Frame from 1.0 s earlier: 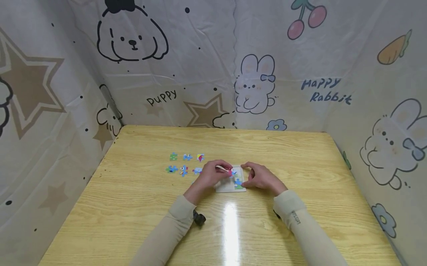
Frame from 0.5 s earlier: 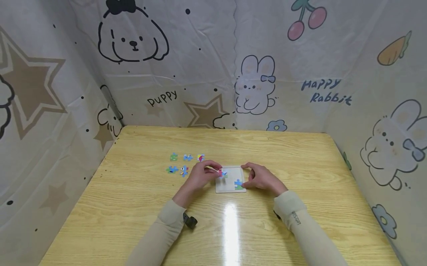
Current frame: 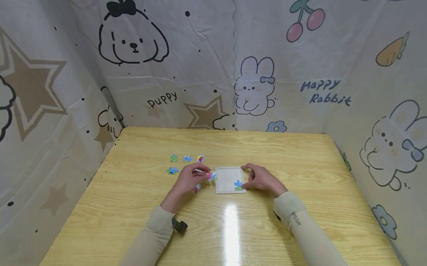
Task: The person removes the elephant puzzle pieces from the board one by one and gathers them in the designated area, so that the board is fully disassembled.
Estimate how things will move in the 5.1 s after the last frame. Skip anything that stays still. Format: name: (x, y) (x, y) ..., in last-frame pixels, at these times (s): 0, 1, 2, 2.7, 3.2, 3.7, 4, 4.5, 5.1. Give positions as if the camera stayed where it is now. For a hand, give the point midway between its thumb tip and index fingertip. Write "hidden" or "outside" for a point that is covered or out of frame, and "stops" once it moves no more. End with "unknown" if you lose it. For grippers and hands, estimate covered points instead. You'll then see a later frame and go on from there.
pink and blue puzzle piece: (211, 175) (180, 180) (180, 185) stops
left hand: (210, 172) (179, 175) (179, 180) (179, 180) (179, 179) (193, 178) (206, 179) (226, 175) (236, 184)

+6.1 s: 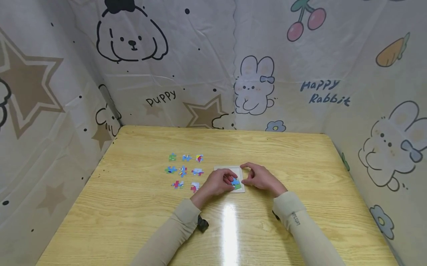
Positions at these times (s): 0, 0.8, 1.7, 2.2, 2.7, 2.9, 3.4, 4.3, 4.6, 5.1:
blue and green corner puzzle piece: (236, 184) (236, 184) (235, 183) (233, 182) (229, 181) (224, 180) (207, 178) (176, 180) (167, 179) (161, 180)
left hand: (234, 183) (234, 182) (233, 180) (232, 179) (227, 178) (222, 177) (205, 176) (176, 177) (166, 176) (162, 176)

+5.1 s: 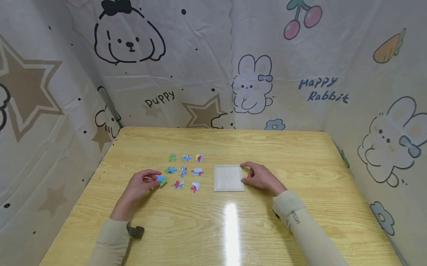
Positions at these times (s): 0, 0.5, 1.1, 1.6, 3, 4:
left hand: (162, 177) (163, 178) (165, 176) (165, 176) (165, 176) (168, 168)

